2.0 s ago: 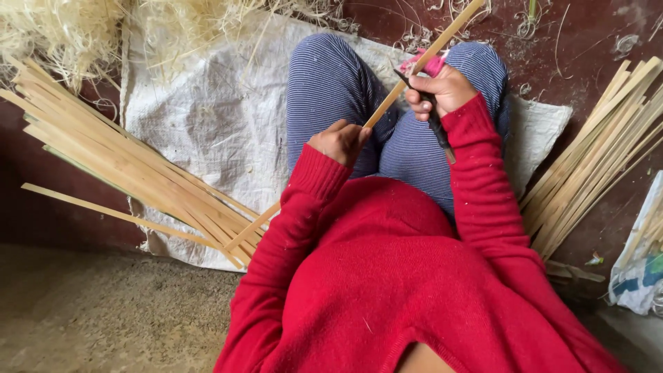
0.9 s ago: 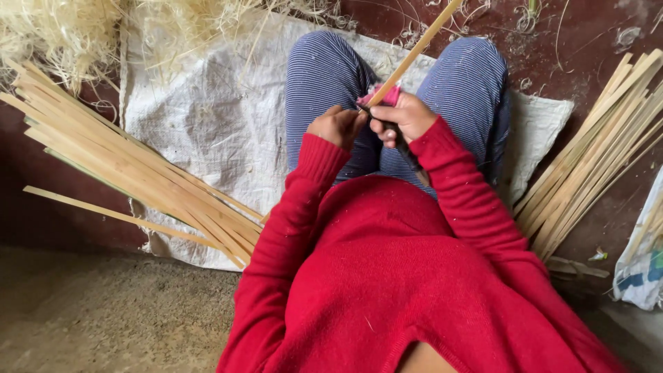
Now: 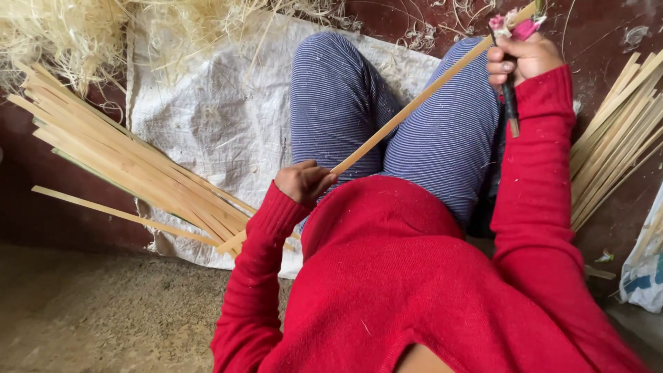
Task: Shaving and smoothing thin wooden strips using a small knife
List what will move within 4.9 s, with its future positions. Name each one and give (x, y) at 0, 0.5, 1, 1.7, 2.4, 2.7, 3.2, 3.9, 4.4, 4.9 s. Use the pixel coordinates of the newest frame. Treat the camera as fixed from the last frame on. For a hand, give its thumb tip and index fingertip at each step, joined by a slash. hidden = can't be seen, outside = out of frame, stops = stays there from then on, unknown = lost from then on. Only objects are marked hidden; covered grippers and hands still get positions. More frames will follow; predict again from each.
long thin wooden strip: (378, 136) (239, 92) (266, 54) (426, 67) (456, 6) (382, 29) (489, 22) (543, 54) (567, 75) (496, 48)
small black-handled knife: (508, 88) (510, 80) (458, 117) (547, 121) (558, 116) (543, 125) (562, 133) (581, 158) (583, 170) (559, 151)
left hand: (334, 176)/(329, 183) (252, 133)/(252, 107) (361, 51)/(352, 48) (248, 44)/(230, 25) (354, 165)/(359, 134) (347, 118)/(353, 80) (464, 212)/(486, 198) (442, 32)/(434, 29) (494, 149)/(496, 167) (486, 89)/(481, 49)
right hand: (492, 39)/(503, 37) (537, 9)/(516, 29) (483, 47)/(442, 46) (601, 60)/(580, 84) (616, 64)/(592, 59) (598, 69)/(578, 63) (629, 83)/(607, 86) (649, 122)/(639, 114) (654, 137)/(633, 141) (633, 106)/(610, 117)

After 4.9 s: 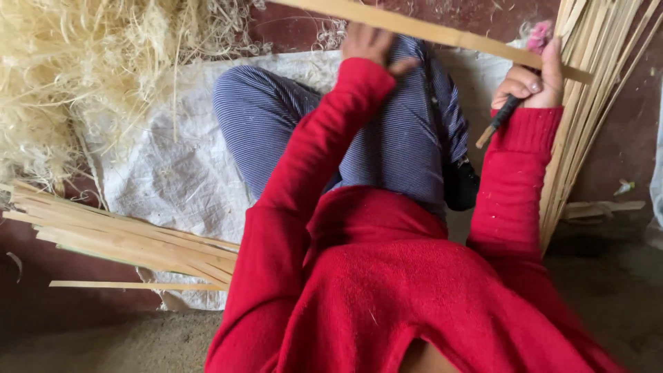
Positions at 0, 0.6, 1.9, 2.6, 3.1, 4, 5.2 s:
long thin wooden strip: (409, 27) (413, 8) (312, 52) (326, 126) (287, 115) (294, 114) (302, 117)
small black-handled knife: (509, 108) (511, 103) (447, 115) (386, 108) (345, 137) (338, 133) (345, 144)
left hand: (417, 68)/(400, 29) (421, 38)/(418, 33) (236, 125)/(218, 119) (316, 143)/(318, 130) (289, 118)/(299, 118) (304, 115)/(302, 134) (316, 127)/(318, 131)
right hand: (565, 40)/(548, 58) (564, 44)/(548, 50) (480, 49)/(467, 60) (398, 29)/(384, 39) (323, 93)/(314, 107) (300, 99)/(304, 105) (301, 119)/(300, 122)

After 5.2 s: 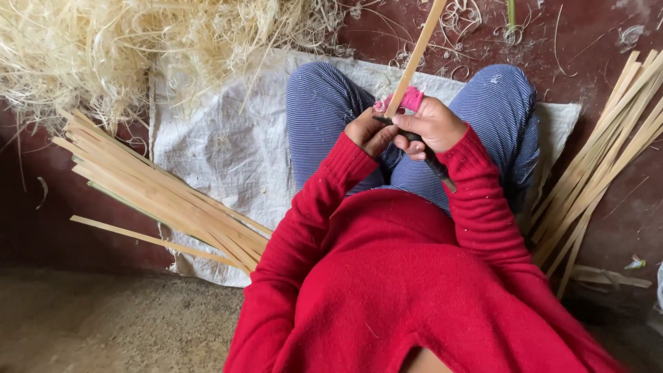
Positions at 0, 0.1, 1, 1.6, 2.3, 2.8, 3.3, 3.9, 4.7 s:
long thin wooden strip: (388, 115) (388, 115) (386, 118) (377, 123) (379, 118) (377, 121) (366, 137) (353, 119) (327, 143)
small black-handled knife: (423, 148) (422, 150) (422, 149) (439, 133) (414, 145) (428, 132) (449, 92) (405, 136) (520, 33)
left hand: (399, 126)/(396, 131) (396, 126)/(394, 133) (395, 130)/(385, 143) (380, 126)/(388, 126) (387, 123)/(380, 138) (385, 126)/(376, 140) (366, 149)/(367, 155) (359, 118)/(360, 125) (334, 158)/(329, 151)
right hand: (389, 116)/(386, 119) (389, 119)/(386, 120) (391, 120)/(394, 136) (420, 91)/(410, 85) (386, 118)/(386, 123) (402, 97)/(401, 98) (427, 57)/(424, 49) (376, 102)/(381, 104) outside

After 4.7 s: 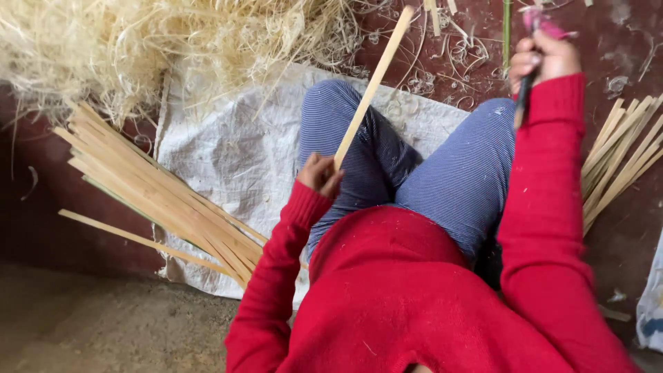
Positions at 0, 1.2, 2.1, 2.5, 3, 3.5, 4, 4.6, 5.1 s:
long thin wooden strip: (340, 157) (362, 140) (369, 129) (371, 136) (373, 65) (360, 40) (484, 65) (489, 65) (422, 82)
small black-handled knife: (526, 75) (446, 123) (408, 155) (452, 126) (508, 104) (450, 141) (512, 118) (494, 118) (431, 138)
left hand: (345, 173)/(340, 166) (356, 150)/(352, 150) (363, 137)/(361, 136) (358, 150)/(355, 152) (280, 141)/(297, 134) (358, 43)/(362, 37) (208, 63)/(208, 60) (387, 89)/(393, 82) (391, 93)/(392, 100)
right hand: (532, 26)/(528, 43) (432, 85)/(429, 79) (385, 127)/(377, 121) (436, 85)/(435, 81) (512, 64)/(505, 51) (454, 96)/(445, 125) (539, 66)/(517, 88) (507, 72)/(486, 89) (416, 98)/(407, 84)

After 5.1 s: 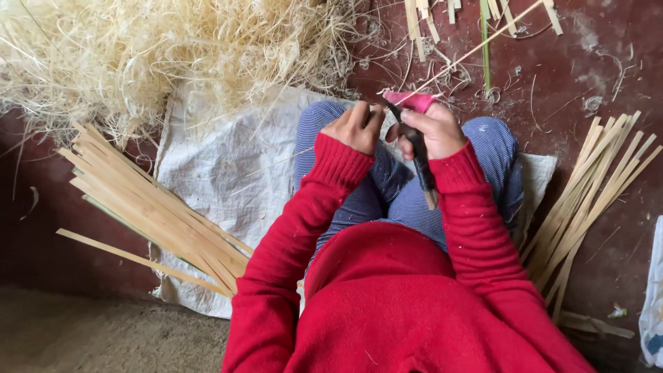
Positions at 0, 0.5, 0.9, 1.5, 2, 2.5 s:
long thin wooden strip: (404, 99) (402, 112) (415, 114) (413, 121) (355, 114) (372, 126)
small black-handled knife: (416, 151) (433, 146) (469, 125) (582, 80) (477, 124) (443, 106)
left hand: (376, 110)/(377, 116) (369, 130)/(372, 139) (365, 149)/(364, 156) (330, 169)/(328, 172) (340, 142)/(339, 152) (320, 183)/(319, 187)
right hand: (400, 114)/(392, 102) (414, 115)/(404, 99) (457, 90)/(446, 79) (586, 32)/(574, 25) (484, 66)/(466, 61) (429, 67)/(438, 52)

